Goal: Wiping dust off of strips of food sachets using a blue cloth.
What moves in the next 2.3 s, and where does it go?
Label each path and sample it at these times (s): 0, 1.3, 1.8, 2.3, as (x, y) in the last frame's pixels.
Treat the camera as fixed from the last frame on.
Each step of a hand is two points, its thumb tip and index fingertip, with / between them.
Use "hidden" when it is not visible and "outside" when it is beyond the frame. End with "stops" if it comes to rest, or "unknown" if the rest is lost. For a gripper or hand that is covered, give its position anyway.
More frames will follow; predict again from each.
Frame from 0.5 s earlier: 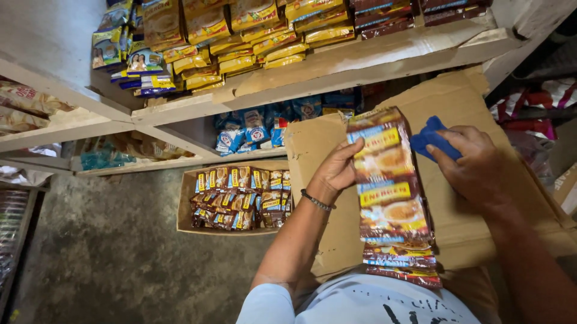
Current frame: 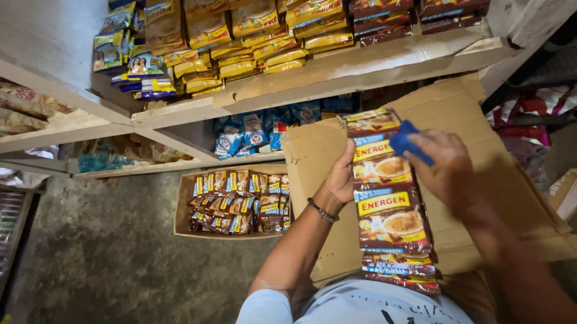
blue cloth: (408, 144) (371, 136) (357, 195) (370, 121)
left hand: (351, 143)/(379, 146) (344, 139)/(376, 147) (323, 141)/(367, 144) (327, 140)/(368, 141)
right hand: (409, 158)/(410, 138) (368, 145)/(363, 131) (358, 208)/(352, 201) (371, 140)/(368, 126)

